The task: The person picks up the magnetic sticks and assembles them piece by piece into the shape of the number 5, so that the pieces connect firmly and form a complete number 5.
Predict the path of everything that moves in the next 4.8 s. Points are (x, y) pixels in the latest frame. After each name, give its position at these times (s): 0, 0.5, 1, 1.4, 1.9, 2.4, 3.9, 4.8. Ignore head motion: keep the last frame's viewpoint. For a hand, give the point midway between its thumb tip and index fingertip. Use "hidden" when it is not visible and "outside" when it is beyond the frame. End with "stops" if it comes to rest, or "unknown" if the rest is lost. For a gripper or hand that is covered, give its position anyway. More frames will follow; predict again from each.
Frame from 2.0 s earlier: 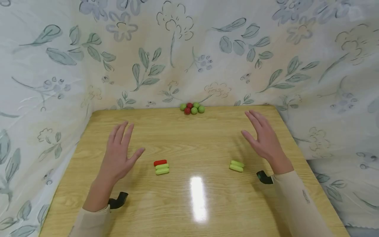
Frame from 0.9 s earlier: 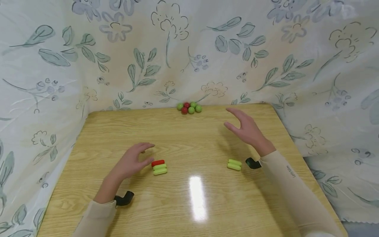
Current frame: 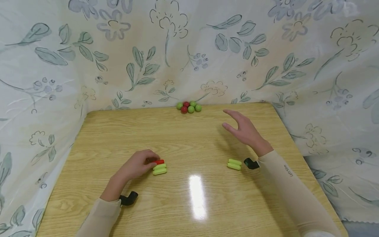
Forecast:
red magnetic stick: (159, 162) (159, 162) (160, 161) (167, 150) (174, 143) (179, 134) (183, 134) (183, 134)
left hand: (159, 163) (160, 163) (161, 161) (167, 151) (174, 143) (179, 135) (184, 135) (184, 135)

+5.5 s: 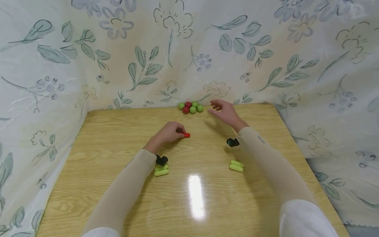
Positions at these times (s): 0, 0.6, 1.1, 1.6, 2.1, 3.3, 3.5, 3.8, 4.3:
right hand: (210, 106) (206, 107) (204, 107) (202, 107) (201, 108) (203, 109) (204, 109) (205, 110) (205, 112)

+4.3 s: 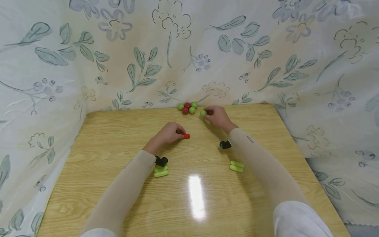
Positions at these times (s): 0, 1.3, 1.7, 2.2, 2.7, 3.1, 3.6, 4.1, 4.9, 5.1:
green magnetic ball: (203, 113) (202, 119) (202, 120) (201, 120) (202, 122) (201, 126) (198, 130) stops
right hand: (205, 113) (204, 119) (204, 120) (203, 120) (204, 122) (202, 126) (199, 130) (198, 132) stops

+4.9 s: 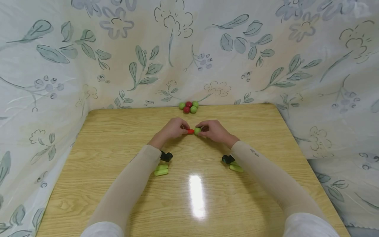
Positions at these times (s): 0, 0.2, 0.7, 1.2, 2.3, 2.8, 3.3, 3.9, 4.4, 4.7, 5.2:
red magnetic ball: (187, 110) (187, 110) (187, 110) (187, 110) (187, 110) (188, 110) (189, 113) (187, 115) (183, 116) (181, 118) (179, 121)
left hand: (190, 131) (190, 131) (188, 128) (183, 118) (187, 109) (189, 110) (190, 113) (189, 115) (184, 116) (182, 118) (180, 121)

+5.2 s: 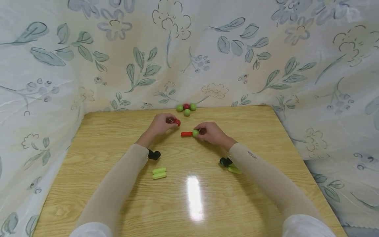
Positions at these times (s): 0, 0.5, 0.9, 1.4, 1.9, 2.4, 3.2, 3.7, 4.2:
red magnetic ball: (177, 122) (178, 126) (179, 129) (180, 132) stops
left hand: (178, 123) (179, 127) (181, 130) stops
right hand: (196, 134) (198, 133) (199, 132) (199, 132) (199, 131) (198, 131) (198, 130) (205, 130) (216, 133)

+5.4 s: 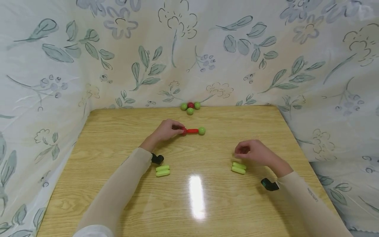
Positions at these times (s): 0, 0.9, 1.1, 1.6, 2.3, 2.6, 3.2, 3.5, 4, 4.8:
lime green magnetic stick: (239, 166) (239, 165) (238, 163) (237, 163) (236, 161) (236, 161) (236, 159) (236, 159) (235, 157) (227, 151)
right hand: (237, 156) (236, 162) (236, 159) (238, 163) (237, 162) (237, 161) (237, 160) (237, 160) (237, 158) (229, 152)

